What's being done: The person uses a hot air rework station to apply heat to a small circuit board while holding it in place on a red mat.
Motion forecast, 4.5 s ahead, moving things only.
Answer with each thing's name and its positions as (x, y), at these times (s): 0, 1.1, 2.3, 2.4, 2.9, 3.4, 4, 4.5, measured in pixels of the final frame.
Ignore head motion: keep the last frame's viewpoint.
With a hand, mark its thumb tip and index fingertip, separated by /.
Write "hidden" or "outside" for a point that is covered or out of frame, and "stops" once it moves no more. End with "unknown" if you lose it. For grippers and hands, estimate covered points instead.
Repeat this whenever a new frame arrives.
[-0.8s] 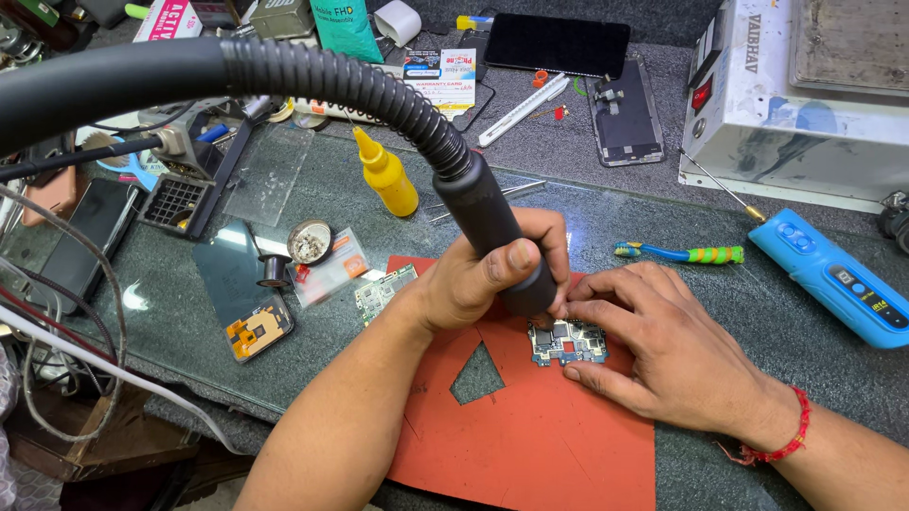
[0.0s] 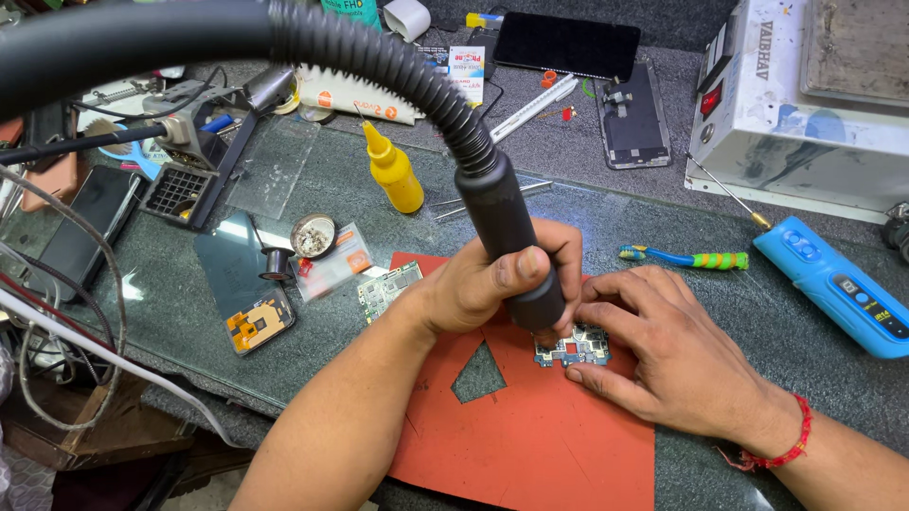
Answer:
left hand: (532, 262)/(557, 300) (528, 220)/(544, 290) (521, 260)/(548, 306) (530, 262)/(552, 307) (540, 267)/(546, 302) (535, 259)/(547, 300) (527, 248)/(545, 289) (537, 263)/(551, 299)
right hand: (574, 378)/(571, 319) (621, 277)/(601, 266) (576, 380)/(575, 322) (574, 379)/(576, 324) stops

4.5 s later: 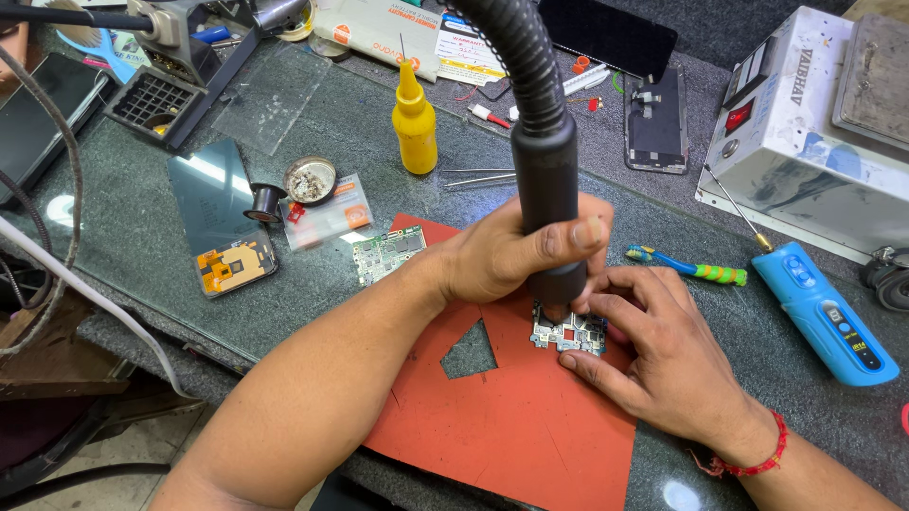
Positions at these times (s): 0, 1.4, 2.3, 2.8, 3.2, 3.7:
black hot air gun with hose: (550, 207) (532, 205) (545, 216) (541, 208) (555, 230) (559, 234)
left hand: (597, 230)/(584, 275) (576, 211)/(572, 290) (590, 220)/(585, 290) (594, 215)/(575, 292) (599, 238)/(615, 262) (618, 266)/(587, 299)
right hand: (568, 363)/(579, 307) (578, 349)/(598, 300) (579, 351)/(600, 296) (578, 345)/(596, 298) (580, 381)/(592, 323) (569, 389)/(583, 331)

